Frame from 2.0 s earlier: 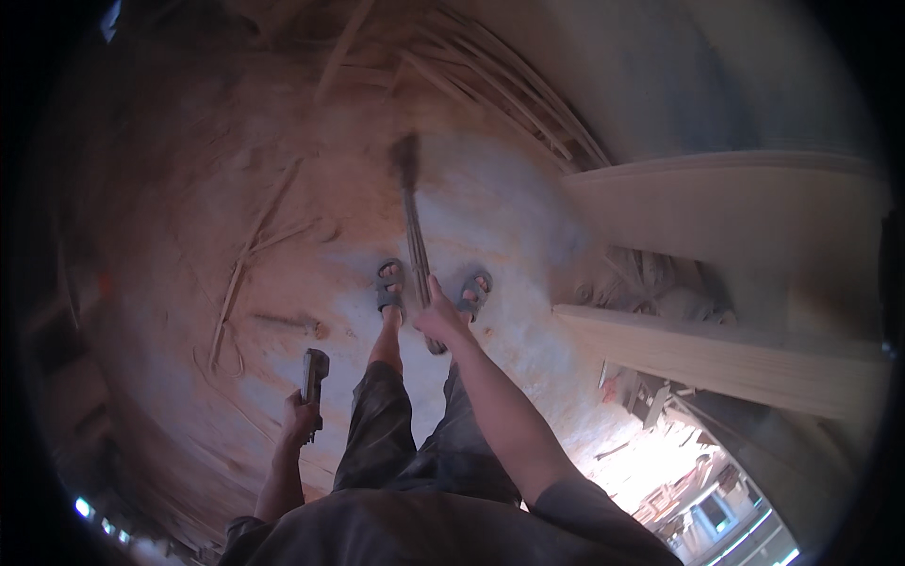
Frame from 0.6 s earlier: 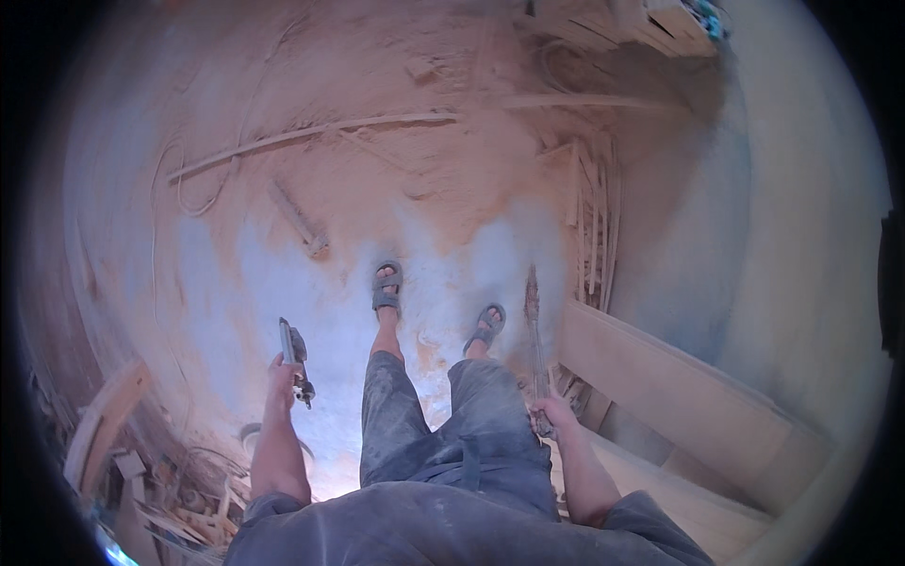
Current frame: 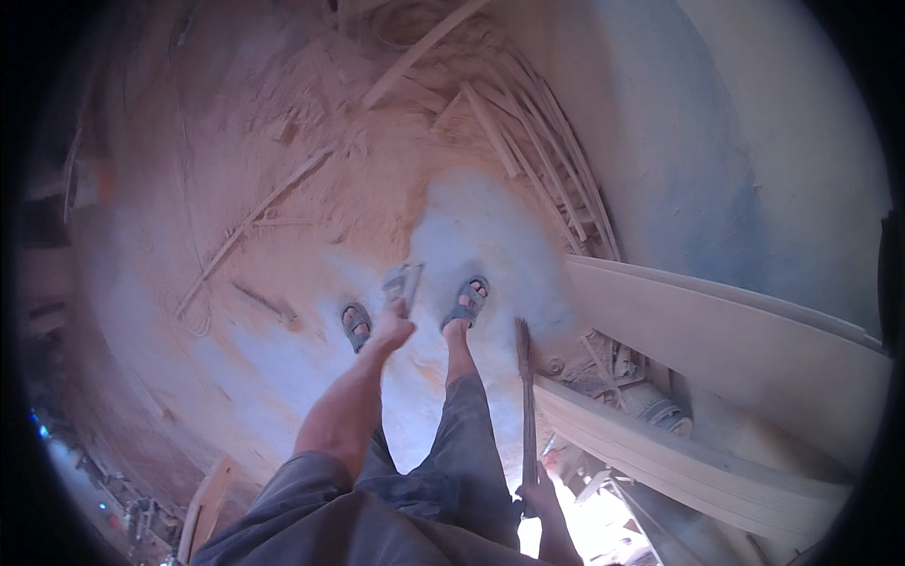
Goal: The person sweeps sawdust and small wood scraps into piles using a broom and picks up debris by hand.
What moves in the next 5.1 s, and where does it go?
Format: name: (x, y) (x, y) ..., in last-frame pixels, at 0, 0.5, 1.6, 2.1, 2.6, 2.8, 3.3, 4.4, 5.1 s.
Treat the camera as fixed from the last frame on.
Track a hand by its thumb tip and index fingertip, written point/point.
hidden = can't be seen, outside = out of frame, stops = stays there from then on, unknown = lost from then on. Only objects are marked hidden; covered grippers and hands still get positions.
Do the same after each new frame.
twig broom: (527, 410) (530, 405) (369, 211) (379, 200) (381, 202) (377, 205) (375, 199) (384, 189) (334, 201)
dusty handheld power tool: (402, 287) (552, 295) stops
straight wooden batten: (491, 130) (491, 130) (475, 119) (477, 144) (551, 223) hidden hidden hidden hidden
wide flat wood offcut: (417, 93) (417, 93) (417, 93) (417, 93) (417, 93) (417, 93) (418, 90) (551, 161) (551, 161)
pair of wooden offcuts: hidden hidden (509, 72) (509, 72) (509, 72) (509, 72) (509, 72) hidden (531, 80)
left hand: (414, 329)/(404, 302) (534, 371)/(523, 359) (388, 216)/(387, 219) (398, 204)/(401, 205) (397, 205)/(401, 205) (396, 206)/(399, 207) (397, 204)/(400, 207) (399, 198)/(402, 201) (362, 207)/(354, 213)
right hand: (519, 491)/(539, 463) (522, 506)/(540, 476) (495, 170)/(506, 163) (501, 187)/(497, 194) (577, 288)/(581, 278) (572, 305)/(576, 299) (438, 116)/(447, 99) (493, 128)/(491, 122) (531, 95)/(537, 91)

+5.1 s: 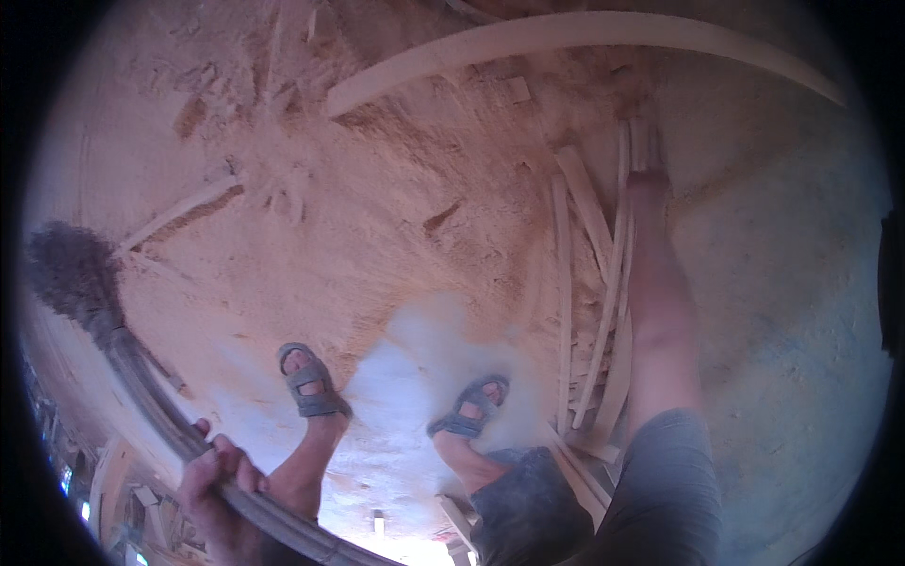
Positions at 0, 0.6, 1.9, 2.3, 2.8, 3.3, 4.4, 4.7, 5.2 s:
twig broom: (158, 410) (119, 429) (109, 528) (146, 382) (174, 403) (172, 431) (371, 560) outside (158, 520)
pair of wooden offcuts: (643, 163) (635, 142) (646, 180) (736, 222) (389, 485) stops
bunch of thin wooden strips: (594, 297) (594, 297) (594, 297) (594, 297) (594, 297) (689, 268) (657, 332) stops
left hand: (207, 452)/(204, 419) (165, 461)/(160, 431) (127, 535)/(104, 486) (173, 423)/(181, 379) (252, 480)/(246, 452) (255, 530)/(252, 507) outside/(200, 565) outside outside
right hand: (620, 174)/(629, 171) (630, 144)/(638, 124) (635, 173)/(653, 144) (684, 232)/(718, 172) (522, 379)/(526, 346) (670, 330)/(676, 313) outside outside outside/(225, 554)

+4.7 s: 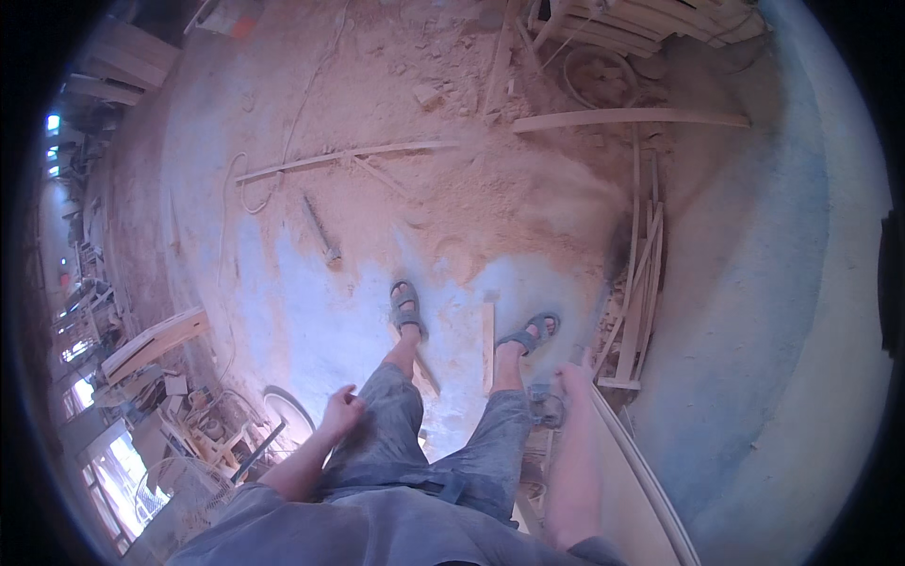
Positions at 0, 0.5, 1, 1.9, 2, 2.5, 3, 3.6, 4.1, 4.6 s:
twig broom: (597, 318) (432, 259) (429, 313) (330, 272) (308, 232) (400, 319) (281, 265) (377, 212) (512, 209) (415, 134)
left hand: (363, 401)/(356, 388) (323, 406)/(319, 395) (331, 427)/(329, 416) (342, 437)/(342, 428) (340, 438)/(340, 429) (335, 431)/(337, 423) (330, 431)/(334, 425) (324, 412)/(324, 405) (403, 294)/(406, 285) (448, 176)/(449, 188)
right hand: (550, 369)/(579, 345) (421, 324)/(453, 287) (411, 358)/(418, 352) (334, 279)/(336, 286) (308, 246)/(311, 247) (394, 377)/(405, 354) (282, 301)/(292, 282) (364, 244)/(367, 244) (484, 295)/(517, 264) (654, 193)/(653, 199)

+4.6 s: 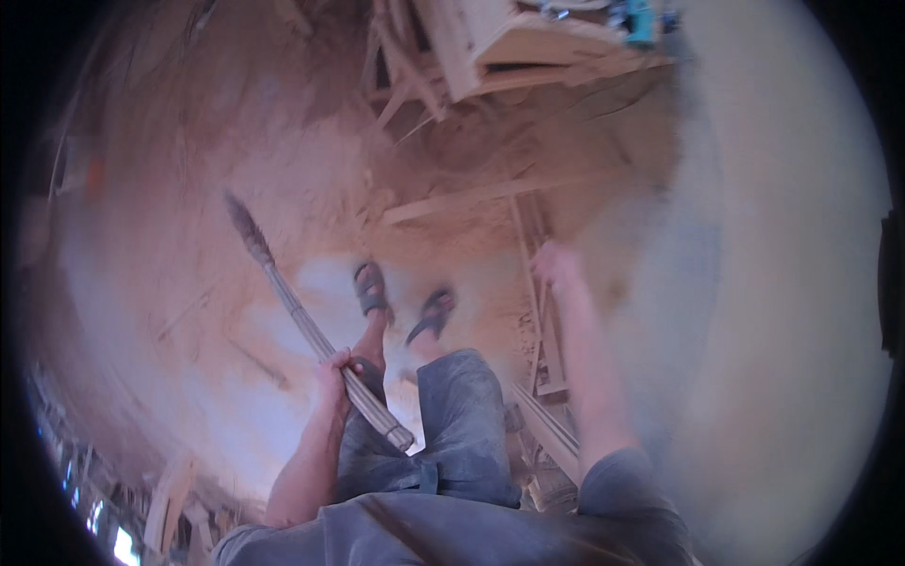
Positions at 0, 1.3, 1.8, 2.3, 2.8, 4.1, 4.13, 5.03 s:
twig broom: (304, 323) (364, 291) (333, 237) (342, 236) (362, 246) (505, 246) (512, 247) (515, 235)
long curved wooden slat: (495, 191) (599, 367) stops
round basin of wood scraps: (464, 141) (464, 141) (458, 125) (505, 226) (551, 278) stops
left hand: (346, 350)/(351, 359) (403, 342)/(400, 346) (378, 272)/(370, 275) (384, 263)/(379, 265) (399, 281)/(396, 282) (380, 395)/(368, 381) (379, 400)/(367, 386) (334, 444)/(323, 432)
right hand: (536, 258)/(536, 261) (573, 360)/(564, 358) (469, 155)/(470, 158) (511, 270)/(511, 272) (521, 308)/(520, 307) (530, 324)/(536, 277) (533, 324)/(541, 277) (531, 308)/(539, 265)

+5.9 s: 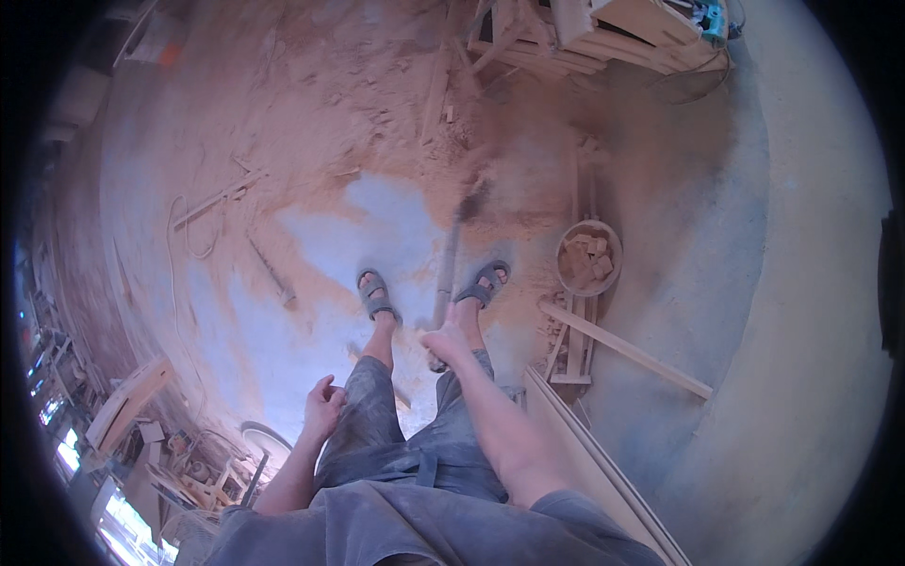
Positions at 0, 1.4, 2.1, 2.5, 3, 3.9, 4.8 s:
twig broom: (450, 269) (438, 301) (492, 289) (453, 244) (600, 205) (571, 200) (441, 191)
left hand: (340, 392)/(331, 377) (296, 397)/(291, 384) (281, 386)/(278, 372) (279, 378)/(273, 366) (354, 322)/(342, 312) (561, 244)/(546, 243) (483, 227)/(478, 230)
right hand: (432, 339)/(458, 301) (418, 382)/(439, 350) (462, 357)/(475, 333) (452, 341)/(482, 301) (586, 276)/(595, 250) (557, 306)/(578, 262) (588, 197)/(596, 185)

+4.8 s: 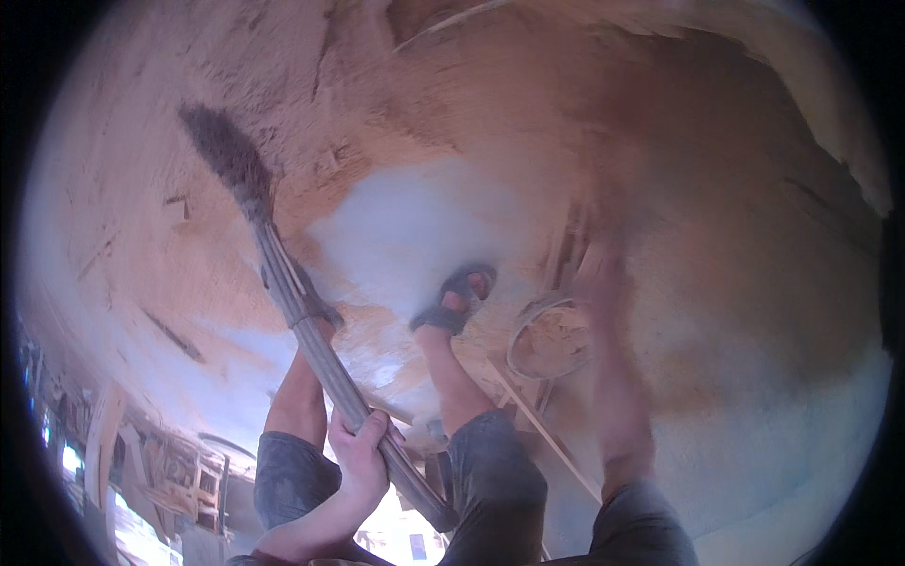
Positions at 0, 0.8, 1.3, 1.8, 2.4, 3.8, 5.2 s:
twig broom: (304, 325) (297, 319) (615, 350) (624, 306) (578, 313) (447, 254) (477, 450)
wooden frame saw: outside outside outside outside outside (149, 359) (441, 82)
left hand: (378, 416)/(372, 411) (375, 405)/(369, 398) (535, 487)/(522, 461) unknown
right hand: (586, 260)/(604, 238) (428, 247)/(450, 188) (560, 462)/(595, 404) (539, 419)/(565, 345) (490, 442)/(543, 359) (438, 387)/(455, 308) (481, 547)/(493, 490)

